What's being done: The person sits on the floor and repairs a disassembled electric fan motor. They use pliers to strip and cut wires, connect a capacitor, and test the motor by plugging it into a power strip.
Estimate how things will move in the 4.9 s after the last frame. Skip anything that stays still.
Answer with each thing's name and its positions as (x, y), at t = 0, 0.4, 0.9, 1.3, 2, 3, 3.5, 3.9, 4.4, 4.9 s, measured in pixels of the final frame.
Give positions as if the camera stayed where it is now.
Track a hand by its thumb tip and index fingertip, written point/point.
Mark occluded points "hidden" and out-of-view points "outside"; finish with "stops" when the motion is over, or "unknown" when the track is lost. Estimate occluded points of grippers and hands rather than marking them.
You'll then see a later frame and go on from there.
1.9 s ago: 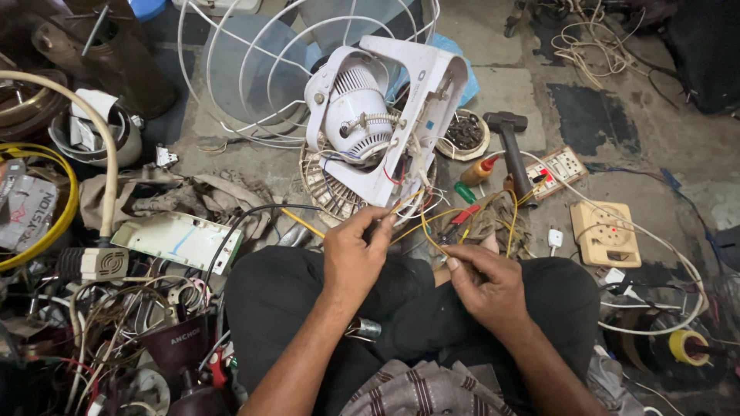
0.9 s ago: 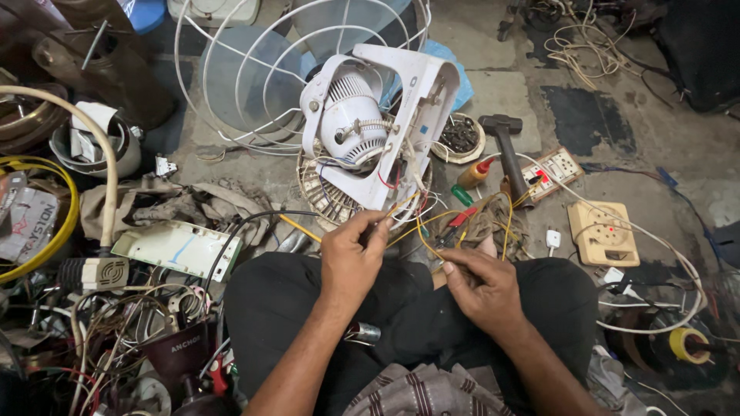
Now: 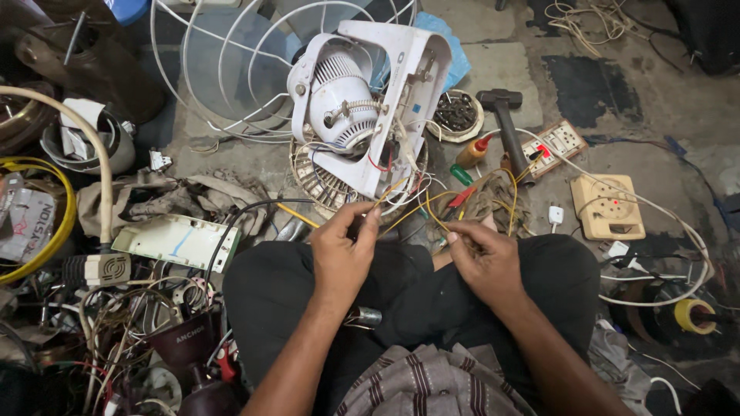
left hand: (375, 213)/(371, 207) (381, 207)/(377, 202) (380, 204)/(376, 200) (380, 205)/(375, 199) (401, 216)/(397, 210) (381, 204)/(375, 200) stops

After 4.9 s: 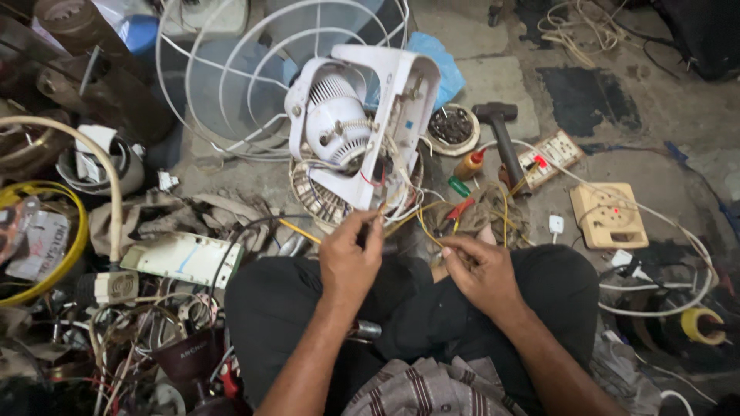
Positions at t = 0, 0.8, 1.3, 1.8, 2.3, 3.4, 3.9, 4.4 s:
yellow twin test lead with plug: (425, 230) (424, 236) (425, 237) (423, 232) (423, 232) (415, 229) (408, 242) (433, 263)
left hand: (378, 221)/(375, 215) (377, 222)/(372, 214) (374, 220)/(370, 212) (375, 220)/(372, 213) (377, 221)/(372, 215) (373, 219)/(369, 212) (368, 257)/(368, 260) (372, 292)/(379, 291)
right hand: (448, 253)/(445, 242) (446, 254)/(444, 242) (446, 255)/(445, 241) (445, 253)/(443, 241) (444, 253)/(443, 240) (442, 252)/(440, 238) (433, 277)/(430, 262) (393, 306)/(392, 299)

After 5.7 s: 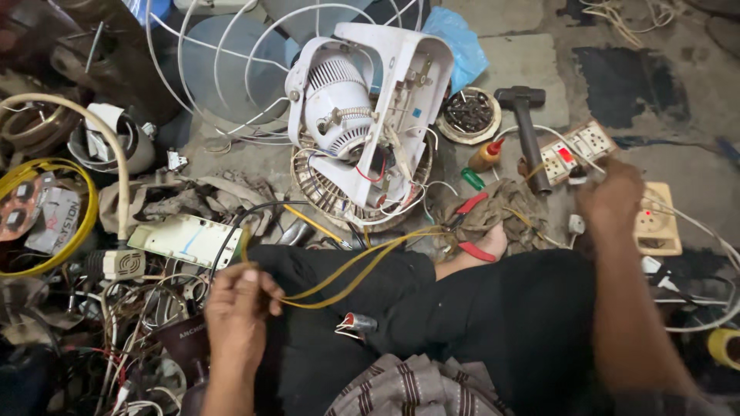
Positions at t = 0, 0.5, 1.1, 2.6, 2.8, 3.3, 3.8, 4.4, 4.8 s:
yellow twin test lead with plug: (358, 272) (410, 303) stops
silver capacitor with white leads: hidden hidden hidden (429, 249) (423, 238) (422, 251) (424, 291) (392, 257) (373, 270)
left hand: (249, 274)/(252, 271) (226, 313)/(199, 312) (426, 216)/(428, 203) (417, 227)/(411, 226) (416, 229)/(409, 227) (420, 239)/(413, 240) (432, 286)/(426, 284) (394, 261)/(392, 266) (379, 255)/(379, 257)
right hand: (577, 188)/(593, 167) (412, 216)/(410, 211) (444, 221)/(443, 215) (440, 226)/(435, 221) (443, 217)/(436, 212) (431, 200)/(428, 207) (466, 184)/(462, 183) (470, 208)/(460, 207) (407, 271)/(402, 261)

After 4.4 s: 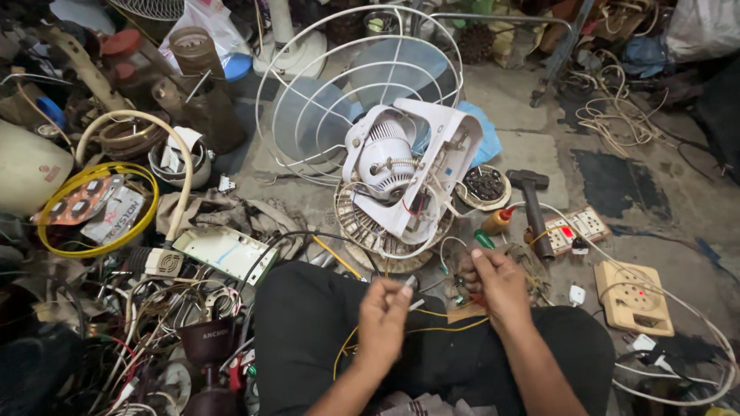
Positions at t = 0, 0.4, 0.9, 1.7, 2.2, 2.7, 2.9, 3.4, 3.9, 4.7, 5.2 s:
silver capacitor with white leads: (407, 287) (389, 297) (389, 299) (402, 287) (567, 301) (599, 291) (583, 274) (587, 263) (588, 259) (575, 252) (575, 252)
left hand: (408, 291)/(406, 295) (398, 281)/(397, 285) (398, 284)/(397, 286) (416, 272)/(417, 268) (591, 266)/(586, 263) (589, 255)/(581, 255) (566, 246)/(561, 249) (568, 244)/(577, 241) (570, 230)/(579, 227) (557, 225)/(566, 224) (558, 223)/(568, 221)
right hand: (475, 254)/(466, 254) (419, 301)/(415, 293) (424, 305)/(423, 303) (456, 280)/(451, 273) (583, 281)/(581, 278) (621, 268)/(613, 269) (597, 249)/(593, 251) (589, 242)/(587, 247) (588, 235)/(593, 238) (578, 231)/(583, 230) (575, 232)/(584, 235)

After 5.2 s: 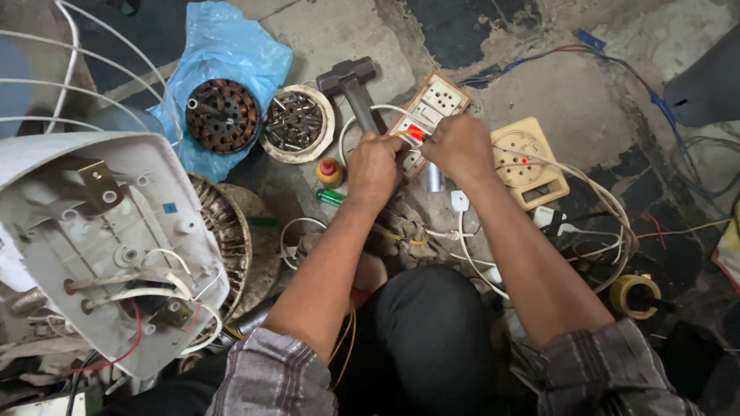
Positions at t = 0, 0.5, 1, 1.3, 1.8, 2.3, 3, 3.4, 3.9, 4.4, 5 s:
silver capacitor with white leads: (435, 178) (458, 212) (442, 204) (392, 190) hidden hidden (258, 398) (271, 400) outside stops
left hand: (396, 156)/(406, 147) (409, 210)/(422, 192) (398, 226)/(414, 197) (295, 215)/(293, 192) (247, 211)/(239, 199) unknown
right hand: (426, 148)/(439, 143) (456, 173)/(459, 171) (457, 175)/(458, 167) (455, 151)/(460, 108) outside unknown

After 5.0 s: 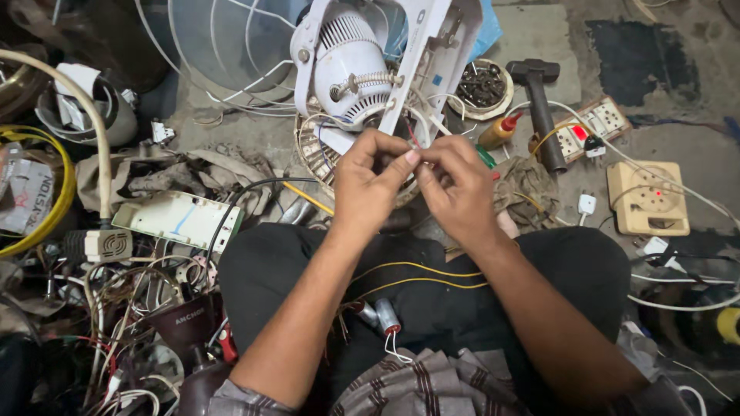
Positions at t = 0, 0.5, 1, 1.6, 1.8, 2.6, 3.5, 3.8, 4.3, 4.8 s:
white fan cable: (423, 129) (423, 129) (423, 129) (423, 129) (423, 129) (423, 129) (420, 163) (408, 165) (415, 168) (452, 158)
left hand: (414, 153)/(406, 152) (384, 166)/(381, 155) (410, 170)/(414, 154) (296, 127)/(310, 130) (305, 123)/(320, 131) (319, 127)/(319, 128) (355, 135)/(339, 113) (354, 135)/(350, 122) (357, 133)/(352, 122) (297, 149)/(292, 143)
right hand: (421, 166)/(423, 155) (448, 179)/(452, 171) (502, 177)/(507, 174) (504, 176)/(508, 170) (501, 175)/(505, 171) (503, 177)/(506, 173) (502, 178)/(505, 173) (501, 178)/(504, 174) (441, 181)/(443, 168) (470, 182)/(460, 182)

